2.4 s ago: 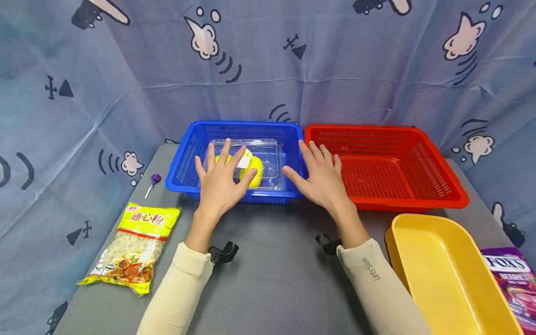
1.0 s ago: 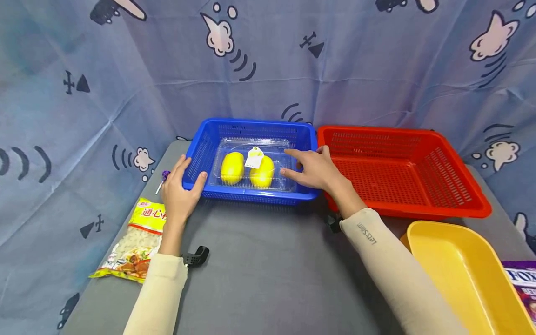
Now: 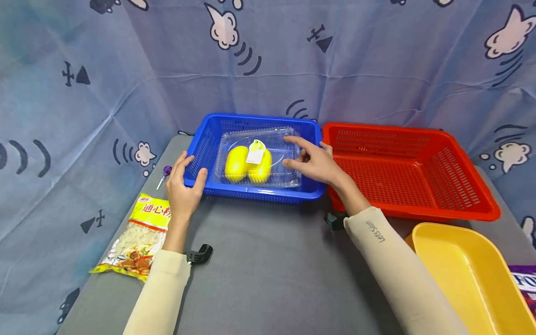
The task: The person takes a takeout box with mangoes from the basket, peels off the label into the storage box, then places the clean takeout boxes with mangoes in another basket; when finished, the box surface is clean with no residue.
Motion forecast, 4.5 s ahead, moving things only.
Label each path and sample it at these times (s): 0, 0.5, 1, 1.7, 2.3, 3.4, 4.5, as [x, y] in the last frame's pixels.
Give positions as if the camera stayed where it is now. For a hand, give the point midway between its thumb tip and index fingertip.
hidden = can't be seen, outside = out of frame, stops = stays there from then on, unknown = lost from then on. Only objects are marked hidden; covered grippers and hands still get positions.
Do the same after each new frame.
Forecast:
clear plastic takeout box with two mangoes: [258, 159] [265, 157] [278, 148] [318, 148] [325, 192] [348, 263] [347, 265]
white and yellow sticker label: [256, 153] [262, 151] [278, 139] [321, 138] [326, 184] [346, 253] [348, 256]
right hand: [294, 151] [300, 149] [322, 141] [374, 145] [388, 191] [402, 262] [407, 261]

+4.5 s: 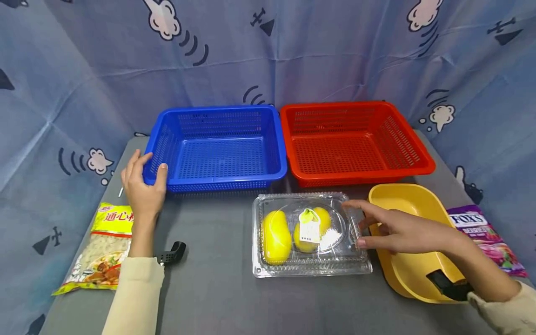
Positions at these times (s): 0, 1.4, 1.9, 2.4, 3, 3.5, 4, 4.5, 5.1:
white and yellow sticker label: [310, 226] [309, 226] [309, 228] [311, 228] [329, 211] [376, 199] [395, 210] [388, 216] [388, 216]
left hand: [168, 159] [289, 209] [292, 212] stops
right hand: [359, 221] [313, 213] [317, 216] [323, 213] [341, 199] [390, 192] [412, 204] [403, 212] [395, 217]

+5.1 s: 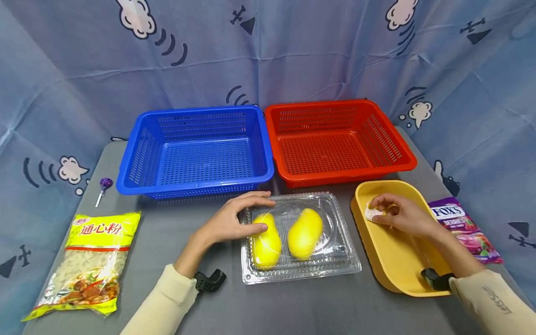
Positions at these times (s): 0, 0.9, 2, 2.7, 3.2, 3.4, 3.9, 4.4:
clear plastic takeout box with two mangoes: [298, 237] [298, 237] [298, 237] [300, 239] [298, 246] [296, 249] [302, 231] [330, 146]
right hand: [380, 213] [386, 216] [407, 155] [401, 151] stops

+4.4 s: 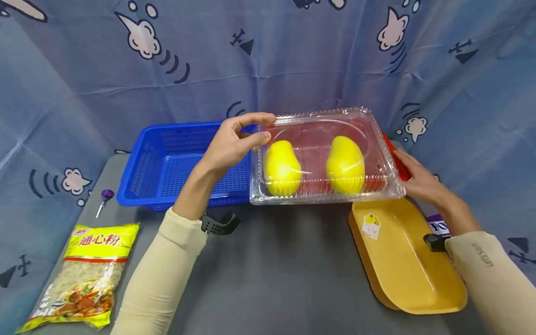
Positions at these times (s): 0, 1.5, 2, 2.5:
left hand: [282, 129] [305, 140] [302, 144] [303, 146]

